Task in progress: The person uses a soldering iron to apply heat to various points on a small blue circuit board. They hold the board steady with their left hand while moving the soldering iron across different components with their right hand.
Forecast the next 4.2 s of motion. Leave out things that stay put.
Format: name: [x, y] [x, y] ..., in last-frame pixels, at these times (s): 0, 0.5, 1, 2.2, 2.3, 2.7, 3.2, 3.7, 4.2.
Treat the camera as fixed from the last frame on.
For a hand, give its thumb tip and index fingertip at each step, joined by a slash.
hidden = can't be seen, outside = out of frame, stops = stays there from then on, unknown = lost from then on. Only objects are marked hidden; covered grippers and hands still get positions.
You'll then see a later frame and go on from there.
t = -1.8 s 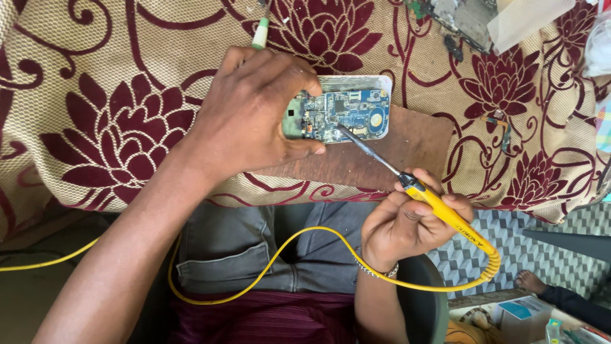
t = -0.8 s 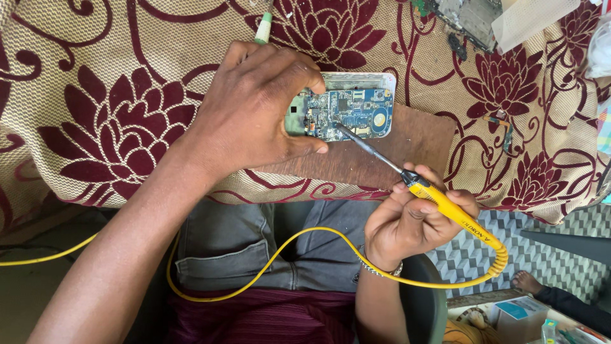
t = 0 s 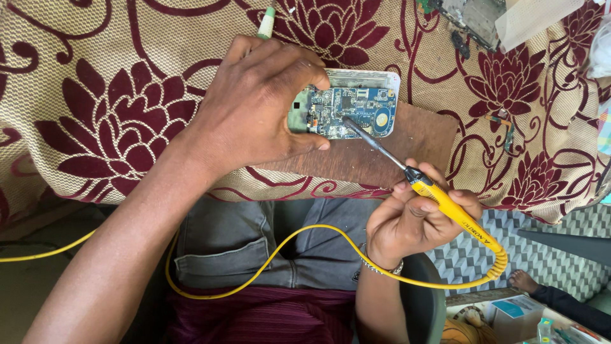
yellow soldering iron: [435, 194] [443, 191] [441, 190] [443, 189] [443, 189] [442, 191] [438, 188] [440, 180] [450, 156]
right hand: [427, 201]/[455, 191] [436, 199]/[467, 185] [430, 196]/[461, 183] [435, 201]/[464, 185] [436, 200]/[464, 185] [438, 199]/[464, 186] [435, 203]/[459, 183] [440, 195]/[457, 173] [456, 175]/[468, 155]

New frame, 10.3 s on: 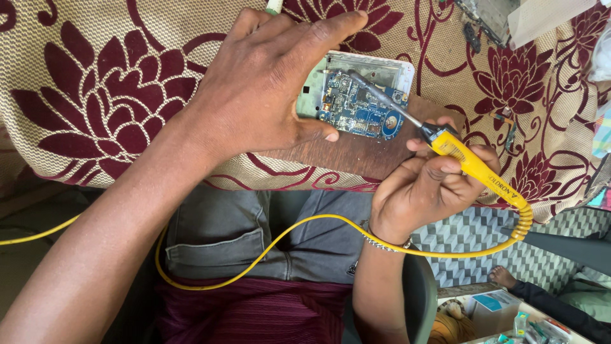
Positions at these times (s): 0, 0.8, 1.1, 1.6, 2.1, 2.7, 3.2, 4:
yellow soldering iron: [453, 148] [492, 159] [477, 163] [472, 158] [470, 153] [461, 154] stops
left hand: [332, 148]/[358, 16] [337, 146]/[352, 43] [333, 155]/[348, 46] [333, 154]/[353, 48] [331, 150]/[353, 42] [336, 150]/[359, 38] [335, 150]/[352, 53] [341, 149]/[350, 59]
right hand: [450, 166]/[470, 143] [496, 181]/[508, 160] [489, 181]/[499, 161] [497, 178]/[493, 155] [486, 173]/[482, 156] [462, 173]/[455, 171] [469, 169]/[481, 152] [473, 169]/[479, 150]

